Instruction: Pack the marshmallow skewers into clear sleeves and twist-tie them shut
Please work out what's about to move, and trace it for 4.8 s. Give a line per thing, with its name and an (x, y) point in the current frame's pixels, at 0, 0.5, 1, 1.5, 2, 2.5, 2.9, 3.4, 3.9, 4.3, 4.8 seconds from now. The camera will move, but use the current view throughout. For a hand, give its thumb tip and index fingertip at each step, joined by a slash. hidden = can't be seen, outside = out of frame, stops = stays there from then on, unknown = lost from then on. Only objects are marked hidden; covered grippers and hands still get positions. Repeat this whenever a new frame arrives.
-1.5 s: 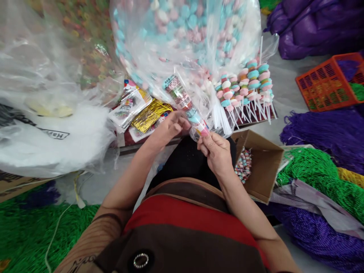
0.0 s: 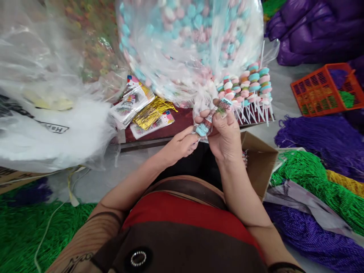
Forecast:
marshmallow skewer in clear sleeve: (212, 118) (214, 120) (212, 121) (217, 139) (202, 118) (137, 89) (134, 90) (139, 89) (169, 92) (186, 101) (186, 96)
gold twist tie: hidden hidden hidden hidden hidden hidden hidden (170, 102) (170, 114) (174, 122) (185, 114)
left hand: (201, 135)/(198, 138) (206, 131)/(201, 140) (205, 139)/(203, 127) (212, 158)/(197, 171) (196, 131)/(194, 147) (142, 102)/(146, 115) (139, 99)/(145, 113) (147, 100)/(149, 113) (168, 108)/(164, 119) (177, 120)/(173, 132) (178, 111)/(179, 127)
right hand: (215, 111)/(210, 105) (224, 107)/(223, 99) (223, 108)/(222, 96) (240, 127)/(218, 105) (198, 118)/(197, 97) (167, 109)/(164, 109) (169, 107)/(168, 110) (171, 101)/(175, 108) (170, 113)/(170, 115) (174, 119)/(177, 118) (176, 112)/(182, 123)

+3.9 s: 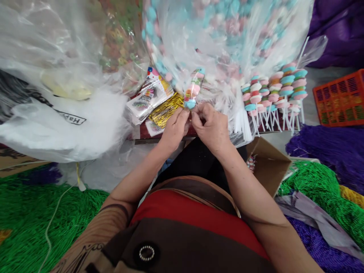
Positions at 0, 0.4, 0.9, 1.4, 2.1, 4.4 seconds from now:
marshmallow skewer in clear sleeve: (194, 89) (214, 101) (214, 96) (207, 93) (209, 96) (200, 149)
gold twist tie: (191, 113) (198, 124) (210, 116) (202, 113) (202, 117) (207, 125)
left hand: (190, 107)/(184, 119) (198, 121)/(196, 135) (203, 111)/(201, 130) (200, 102)/(194, 123) unknown
right hand: (191, 112)/(190, 114) (200, 122)/(200, 119) (202, 113)/(204, 124) (201, 114)/(198, 121) (203, 118)/(202, 118) (209, 125)/(205, 130)

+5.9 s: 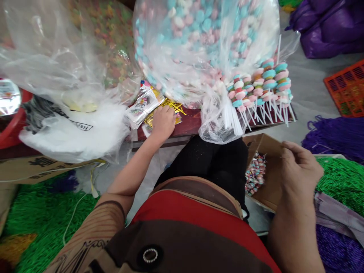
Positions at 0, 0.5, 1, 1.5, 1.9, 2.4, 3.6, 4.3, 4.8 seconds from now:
clear printed sleeve: (172, 119) (196, 132) (201, 131) (203, 129) (204, 130) (206, 126) (193, 112) (204, 124) (213, 133)
pink and white marshmallow skewer: hidden hidden hidden hidden hidden hidden (248, 107) (231, 125) (222, 134)
left hand: (174, 114)/(173, 116) (198, 131)/(194, 131) (195, 131)/(188, 131) (200, 123)/(185, 133) (199, 132)/(194, 135) (198, 122)/(197, 126) (183, 108)/(183, 116) unknown
right hand: (274, 144)/(258, 140) (199, 124)/(192, 130) (204, 126)/(207, 121) (204, 124)/(206, 122) (205, 117)/(207, 129) (213, 110)/(208, 110) (262, 126)/(259, 127) (264, 131)/(259, 132) (253, 136)/(251, 137)

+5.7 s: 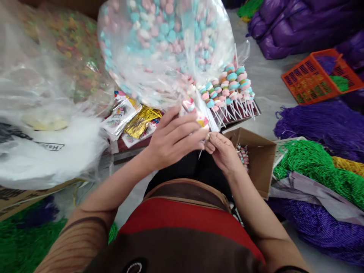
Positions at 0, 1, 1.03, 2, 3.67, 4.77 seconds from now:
clear printed sleeve: (195, 115) (184, 109) (186, 108) (182, 110) (142, 113) (146, 102)
pink and white marshmallow skewer: (195, 115) (184, 109) (186, 108) (182, 110) (142, 113) (146, 102)
gold twist tie: hidden hidden hidden hidden (155, 116) (145, 117)
left hand: (200, 143)/(200, 135) (202, 107)/(196, 114) (203, 111)/(198, 115) (195, 120)/(198, 116) (142, 118)/(146, 129) (150, 116)/(150, 124)
right hand: (210, 134)/(206, 140) (195, 144)/(192, 150) (195, 144)/(192, 150) (194, 144)/(189, 150) (154, 113)/(155, 114) (149, 116)/(154, 119)

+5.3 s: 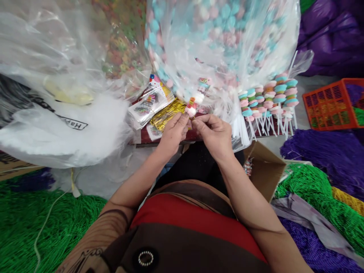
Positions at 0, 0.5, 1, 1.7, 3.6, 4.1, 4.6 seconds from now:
clear printed sleeve: (197, 96) (218, 115) (209, 98) (206, 110) hidden hidden hidden
pink and white marshmallow skewer: (197, 96) (218, 115) (209, 98) (206, 110) hidden hidden hidden
gold twist tie: (192, 119) (201, 134) (201, 118) (205, 131) hidden hidden hidden
clear printed sleeve: hidden hidden hidden hidden (181, 122) (212, 140) (221, 145)
left hand: (191, 110)/(185, 123) (199, 130)/(193, 144) (197, 114)/(197, 129) (187, 98)/(217, 87) (184, 120)/(182, 120) (214, 134)/(207, 132) (214, 144)/(207, 142)
right hand: (192, 119)/(193, 123) (201, 134)/(198, 129) (201, 118)/(202, 124) (210, 125)/(209, 130) (297, 173)/(297, 175) (233, 141)/(219, 141) (230, 140)/(227, 131)

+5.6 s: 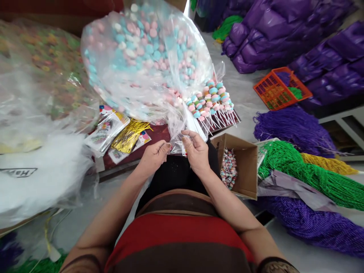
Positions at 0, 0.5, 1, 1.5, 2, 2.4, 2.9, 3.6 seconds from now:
clear printed sleeve: (177, 147) (176, 142) (158, 131) (157, 131) (162, 136) (166, 138) (164, 139) (171, 141)
pink and blue marshmallow skewer: hidden hidden (224, 96) (197, 127) (191, 137) (194, 138) (204, 138) (195, 141)
left hand: (171, 142)/(166, 154) (162, 133)/(161, 146) (145, 123)/(149, 145) (140, 121)/(148, 146) (143, 126)/(151, 145) (155, 131)/(151, 145) (151, 131)/(148, 145) (161, 134)/(159, 146)
right hand: (182, 136)/(181, 132) (184, 126)/(183, 126) (221, 104)/(219, 108) (217, 138)/(215, 138) (214, 143)/(211, 143) (216, 143)/(218, 142) (225, 141)/(224, 142) (217, 146)/(216, 148)

